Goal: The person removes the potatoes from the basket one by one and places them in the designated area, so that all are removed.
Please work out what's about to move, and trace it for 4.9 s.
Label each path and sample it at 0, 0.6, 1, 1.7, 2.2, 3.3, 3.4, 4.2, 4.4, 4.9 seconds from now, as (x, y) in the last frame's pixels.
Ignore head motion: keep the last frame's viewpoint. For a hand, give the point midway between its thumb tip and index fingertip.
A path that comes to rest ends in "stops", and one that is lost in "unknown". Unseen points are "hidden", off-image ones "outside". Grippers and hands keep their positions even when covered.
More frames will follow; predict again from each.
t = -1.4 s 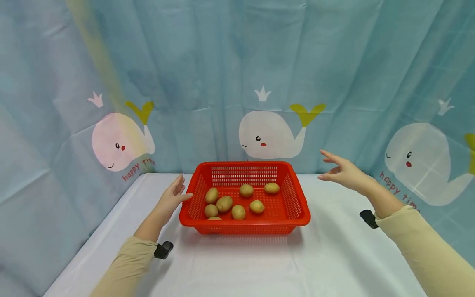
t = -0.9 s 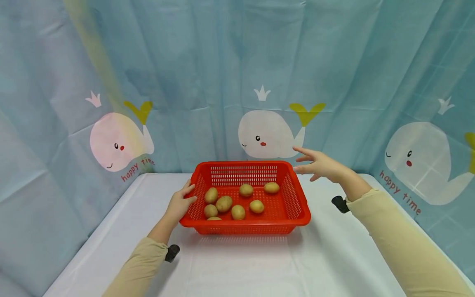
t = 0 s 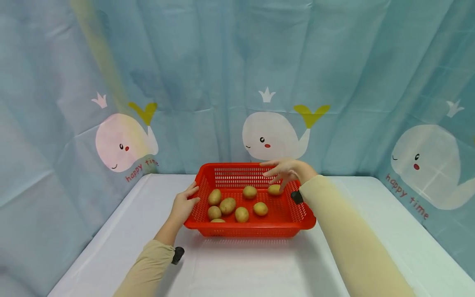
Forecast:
small yellow potato: (260, 209) (260, 209) (260, 209) (260, 210) (260, 207) (274, 175) (277, 173) (301, 169) (308, 168) (318, 177)
right hand: (257, 171) (253, 191) (254, 200) (253, 208) (254, 205) (270, 175) (274, 174) (299, 167) (306, 167) (317, 176)

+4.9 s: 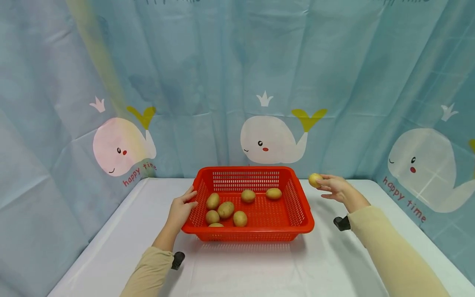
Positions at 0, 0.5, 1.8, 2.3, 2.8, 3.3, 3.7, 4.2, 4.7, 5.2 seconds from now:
small yellow potato: (315, 180) (318, 190) (320, 198) stops
right hand: (315, 179) (318, 190) (322, 202) (325, 202) (327, 201) (325, 192) (317, 182) (307, 172) (296, 171) (279, 175)

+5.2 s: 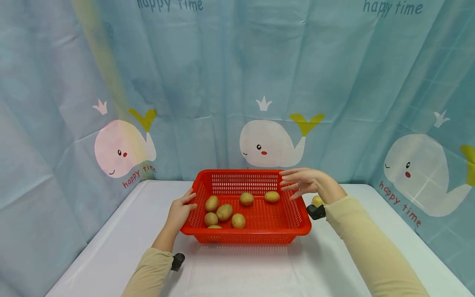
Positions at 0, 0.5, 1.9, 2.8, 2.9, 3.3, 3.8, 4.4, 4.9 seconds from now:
round yellow potato: (238, 221) (238, 221) (238, 221) (238, 221) (238, 222) (239, 221) (241, 221) (248, 211) (255, 196)
right hand: (277, 177) (259, 180) (232, 211) (232, 222) (232, 222) (233, 223) (236, 222) (242, 211) (248, 196)

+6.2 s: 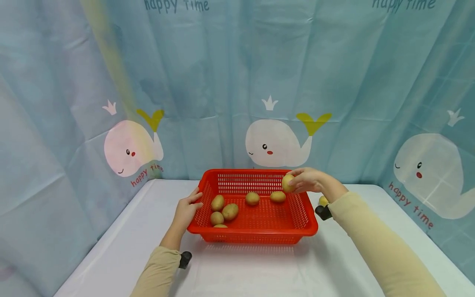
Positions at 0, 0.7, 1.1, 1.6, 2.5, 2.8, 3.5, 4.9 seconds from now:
round yellow potato: (289, 183) (305, 179) (316, 179) (331, 180) (341, 192) (342, 195) (341, 197) (345, 202)
right hand: (283, 180) (301, 175) (313, 173) (329, 176) (341, 190) (342, 193) (339, 196) (351, 201)

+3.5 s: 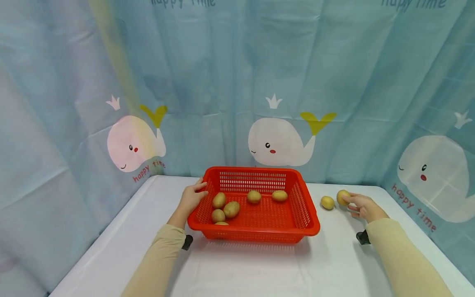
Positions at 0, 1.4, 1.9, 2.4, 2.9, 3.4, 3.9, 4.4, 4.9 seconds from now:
right hand: (342, 197) (353, 202) unknown

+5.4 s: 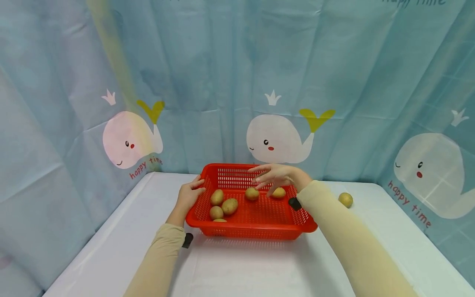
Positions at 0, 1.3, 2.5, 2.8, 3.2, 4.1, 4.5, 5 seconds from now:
large oval potato: (230, 206) (230, 206) (238, 197) (244, 192) (256, 191) (275, 184) (286, 183) (296, 182)
right hand: (248, 177) (224, 203) (234, 199) (238, 193) (250, 189) (271, 183) (282, 181) (293, 180)

